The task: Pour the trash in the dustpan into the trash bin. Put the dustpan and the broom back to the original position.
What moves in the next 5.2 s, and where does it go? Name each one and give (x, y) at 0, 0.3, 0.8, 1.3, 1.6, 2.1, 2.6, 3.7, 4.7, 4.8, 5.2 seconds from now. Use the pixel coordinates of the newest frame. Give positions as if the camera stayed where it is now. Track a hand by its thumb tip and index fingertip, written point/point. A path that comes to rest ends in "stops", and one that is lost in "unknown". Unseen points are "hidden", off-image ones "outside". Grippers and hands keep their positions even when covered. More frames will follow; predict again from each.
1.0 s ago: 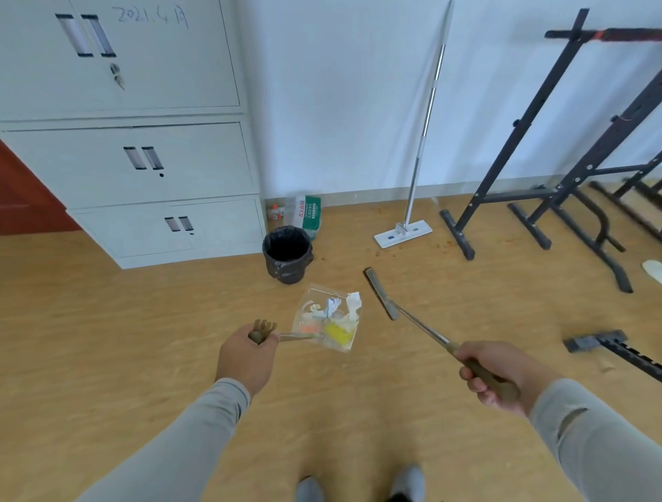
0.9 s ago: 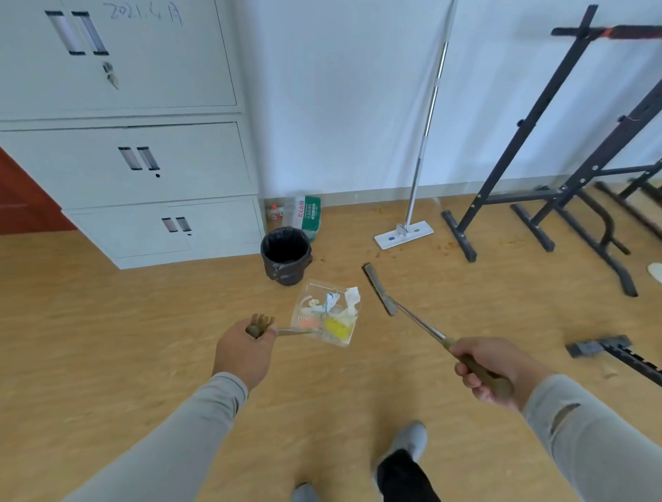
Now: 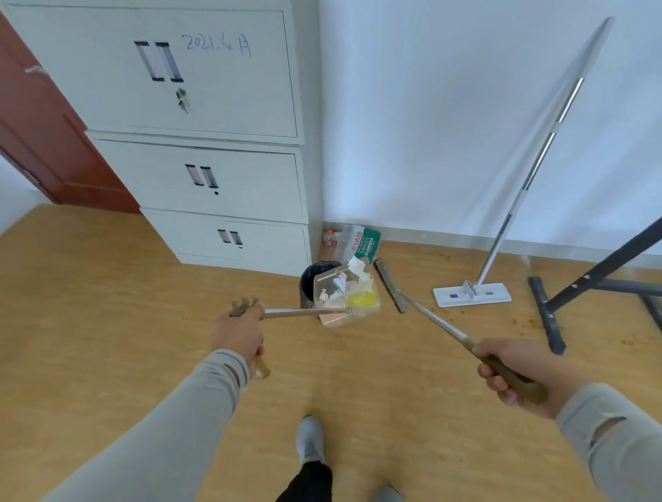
clear long-handled dustpan: (343, 297) (319, 265) (291, 225) (302, 226) (303, 229) (303, 233) (307, 230) (306, 227) (361, 228) (386, 232) (431, 251)
broom with metal shaft and brown grip: (445, 325) (410, 281) (390, 274) (386, 279) (377, 278) (365, 275) (366, 275) (370, 275) (459, 242) (485, 233) (507, 219)
pile of white, yellow and orange trash: (350, 292) (324, 259) (296, 228) (305, 233) (307, 237) (312, 249) (317, 251) (331, 295) stops
left hand: (262, 306)/(261, 315) (245, 262)/(242, 273) (253, 222)/(246, 226) (279, 253)/(284, 252) (284, 266)/(290, 265) (273, 283)/(287, 284) (279, 288)/(293, 286) (274, 284)/(288, 282) (335, 199)/(329, 202) (352, 196)/(347, 199) (403, 225)/(399, 229)
right hand: (474, 355)/(477, 363) (440, 309)/(446, 317) (420, 308)/(424, 312) (404, 313)/(406, 319) (389, 304)/(391, 308) (377, 300)/(376, 304) (376, 300)/(375, 304) (381, 295)/(377, 298) (481, 248)/(471, 250) (502, 229)/(507, 234) (522, 197)/(510, 203)

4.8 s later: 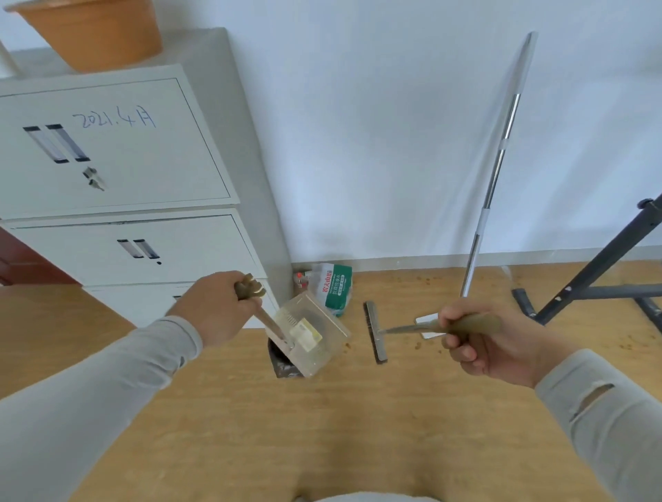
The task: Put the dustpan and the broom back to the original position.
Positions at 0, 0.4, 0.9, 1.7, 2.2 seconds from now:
clear long-handled dustpan: (305, 334) (374, 332) (369, 301) (373, 287) (372, 288)
broom with metal shaft and brown grip: (419, 328) (452, 287) (416, 256) (388, 228) (384, 242)
left hand: (256, 298)/(251, 302) (338, 305)/(333, 311) (365, 292)/(357, 293) (401, 284)/(382, 280) (405, 289)/(387, 280)
right hand: (438, 321)/(445, 330) (465, 258)/(452, 267) (428, 236)/(426, 246) (394, 218)/(408, 223) (393, 232)/(401, 239)

